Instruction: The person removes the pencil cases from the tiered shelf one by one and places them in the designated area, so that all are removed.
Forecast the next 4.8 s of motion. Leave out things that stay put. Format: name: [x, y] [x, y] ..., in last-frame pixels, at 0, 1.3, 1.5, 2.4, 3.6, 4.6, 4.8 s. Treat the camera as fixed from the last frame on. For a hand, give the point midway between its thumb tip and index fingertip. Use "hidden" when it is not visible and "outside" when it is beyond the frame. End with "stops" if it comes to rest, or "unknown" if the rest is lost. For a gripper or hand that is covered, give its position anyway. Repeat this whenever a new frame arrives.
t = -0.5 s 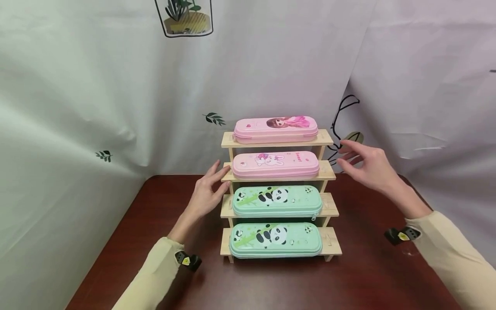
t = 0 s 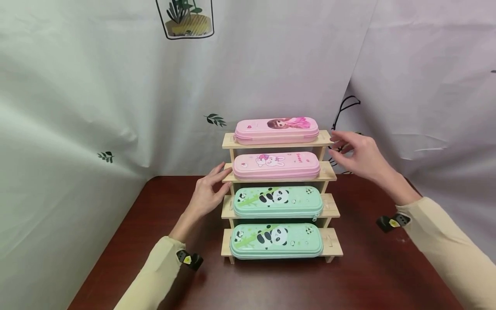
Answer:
pink pencil case with girl picture: [277, 130] [277, 130] [277, 130] [277, 131] [282, 130] [300, 126] [305, 126]
right hand: [330, 144] [309, 125] [306, 125] [299, 128] [306, 128] [326, 127] [332, 127]

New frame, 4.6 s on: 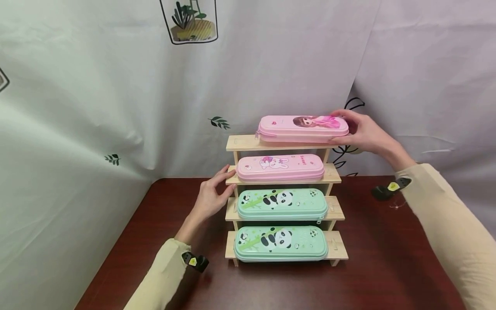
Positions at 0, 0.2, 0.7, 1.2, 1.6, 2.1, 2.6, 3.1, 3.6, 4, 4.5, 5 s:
pink pencil case with girl picture: [303, 128] [309, 128] [322, 127] [337, 127] [350, 127] [369, 129] [382, 134] [393, 137] [400, 141] [398, 148] [392, 158] [391, 165]
right hand: [329, 129] [335, 129] [349, 128] [366, 131] [381, 133] [400, 136] [415, 141] [425, 145] [434, 150] [432, 157] [424, 166] [420, 174]

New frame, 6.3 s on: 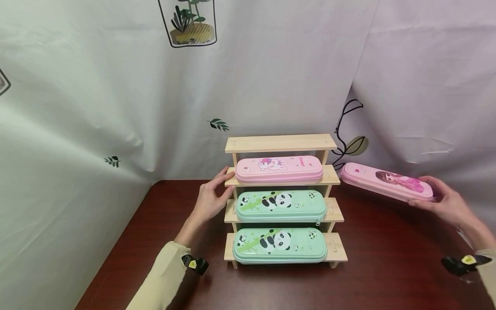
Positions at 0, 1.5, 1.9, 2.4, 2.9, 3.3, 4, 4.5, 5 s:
pink pencil case with girl picture: [387, 183] [385, 198] [385, 199] [385, 199] stops
right hand: [413, 192] [412, 206] [412, 207] [413, 208] [410, 211] [410, 211] [409, 195] [375, 182] [353, 178]

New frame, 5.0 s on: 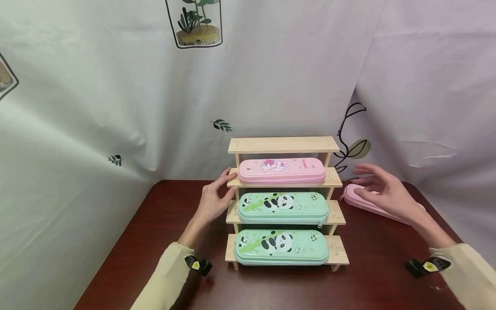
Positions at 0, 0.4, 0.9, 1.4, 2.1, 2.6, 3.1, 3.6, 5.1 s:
right hand: [355, 180] [343, 177] [329, 175] [320, 173] [313, 172] [308, 173] stops

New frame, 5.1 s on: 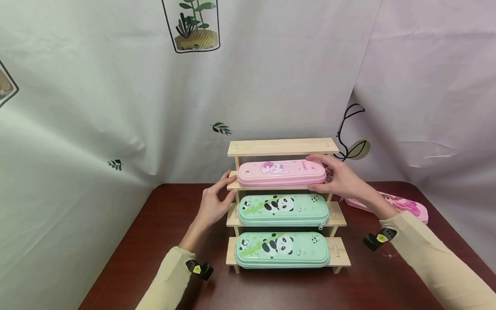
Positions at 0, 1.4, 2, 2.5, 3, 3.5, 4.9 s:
pink pencil case with bunny picture: [282, 173] [287, 172] [296, 171] [306, 171] [317, 171] [329, 172] [374, 175]
right hand: [306, 174] [313, 173] [323, 173] [334, 174] [346, 176] [357, 179] [408, 188]

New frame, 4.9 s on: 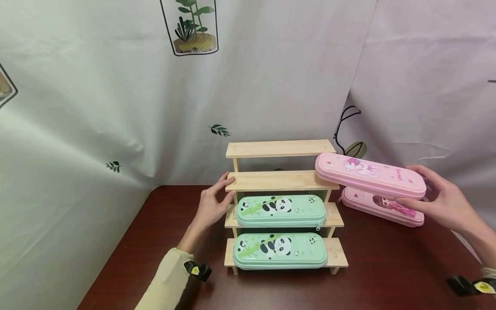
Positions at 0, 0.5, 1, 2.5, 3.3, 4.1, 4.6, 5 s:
pink pencil case with bunny picture: [370, 176] [383, 179] [394, 184] [395, 203] [390, 212] [386, 220] [385, 223] [384, 223]
right hand: [404, 188] [416, 193] [427, 198] [430, 215] [421, 226] [417, 228] [417, 231] [416, 232]

